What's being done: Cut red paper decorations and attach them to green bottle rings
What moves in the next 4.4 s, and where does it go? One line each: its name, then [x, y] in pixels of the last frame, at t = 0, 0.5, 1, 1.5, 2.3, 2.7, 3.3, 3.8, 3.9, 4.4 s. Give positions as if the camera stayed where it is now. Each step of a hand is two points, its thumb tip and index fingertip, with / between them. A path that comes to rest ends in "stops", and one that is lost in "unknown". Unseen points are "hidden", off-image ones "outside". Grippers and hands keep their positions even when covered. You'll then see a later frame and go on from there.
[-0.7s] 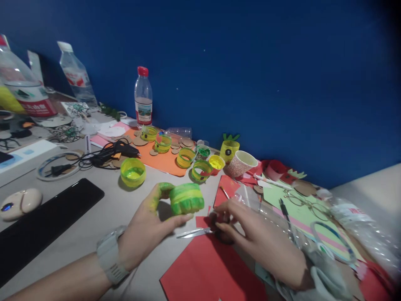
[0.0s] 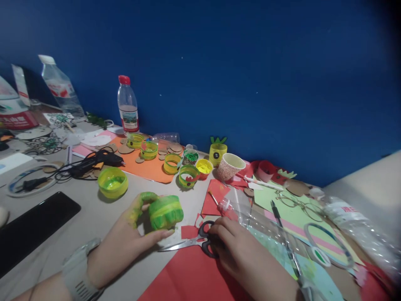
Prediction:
green painted bottle base: [165, 212] [163, 207] stops
left hand: [170, 222]/[159, 201] [166, 217]/[154, 197] [166, 212]/[155, 195] [166, 210]/[156, 194] [166, 211]/[155, 196] [168, 211]/[155, 196] [168, 211]/[156, 195] [168, 213]/[156, 196] stops
right hand: [222, 241]/[208, 239] [223, 243]/[210, 241] [243, 220]/[217, 225] [266, 204]/[233, 215] [232, 232]/[234, 232] [240, 221]/[243, 230] [273, 210]/[247, 208] [283, 209]/[234, 203] [272, 211]/[232, 203] [232, 232]/[227, 215]

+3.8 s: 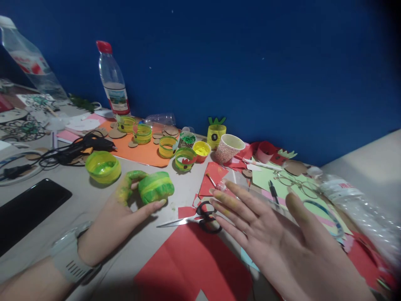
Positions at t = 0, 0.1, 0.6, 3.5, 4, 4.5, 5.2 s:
green painted bottle base: [156, 188] [156, 188] [157, 189] [156, 188] [157, 188] [163, 198] [185, 228]
left hand: [162, 196]/[149, 179] [162, 196]/[150, 179] [163, 197]/[151, 179] [164, 192]/[144, 179] [164, 194]/[146, 180] [168, 208]/[153, 188] [174, 244]/[175, 207]
right hand: [285, 185]/[232, 181] [273, 188]/[229, 181] [229, 211]/[224, 194] unknown

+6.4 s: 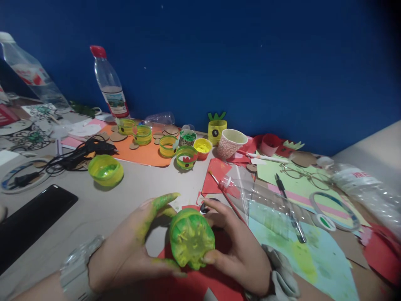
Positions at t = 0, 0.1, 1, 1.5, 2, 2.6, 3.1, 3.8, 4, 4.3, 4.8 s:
green painted bottle base: [192, 239] [191, 240] [187, 231] [174, 204] [173, 202] [169, 197] stops
left hand: [179, 268]/[175, 197] [179, 265]/[176, 198] [176, 244]/[172, 191] [173, 207]/[158, 174] [171, 204]/[157, 174] [169, 197]/[156, 173] [170, 197]/[156, 172] [170, 198]/[159, 173] stops
right hand: [202, 255]/[203, 200] [202, 257]/[202, 200] [191, 263]/[198, 199] [190, 251]/[182, 225] [196, 247]/[187, 245] [201, 224]/[204, 225] [204, 217]/[200, 215] [208, 210]/[206, 204] [209, 208]/[205, 203] [207, 209]/[208, 213] [207, 210]/[213, 212]

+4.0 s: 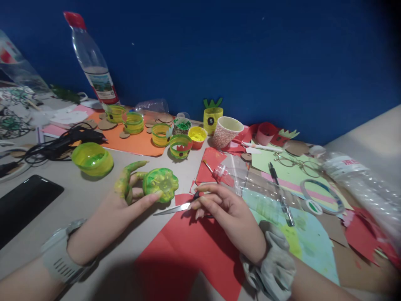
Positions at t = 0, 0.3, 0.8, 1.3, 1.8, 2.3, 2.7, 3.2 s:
green painted bottle base: [160, 185] [160, 185] [160, 186] [159, 183] [158, 185] [150, 183] [150, 180] [163, 165]
left hand: [160, 187]/[148, 164] [160, 187]/[149, 164] [160, 189]/[149, 165] [159, 187]/[149, 164] [161, 187]/[151, 164] [157, 195]/[147, 165] [154, 189]/[128, 160] [88, 175]/[138, 169]
right hand: [201, 195]/[197, 191] [200, 197]/[201, 201] [199, 198]/[205, 200] [201, 194]/[202, 196] [200, 198]/[205, 198] [204, 200]/[201, 209] [205, 202]/[201, 210] [215, 196]/[205, 210]

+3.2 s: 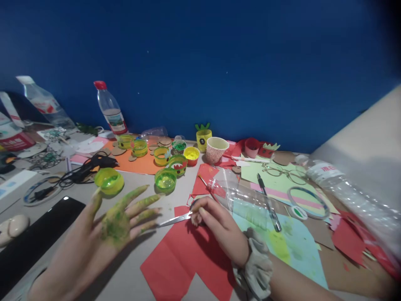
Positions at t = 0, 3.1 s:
left hand: [115, 192]/[145, 186] [191, 203]/[212, 199]
right hand: [202, 204]/[196, 216] [269, 219]/[259, 192]

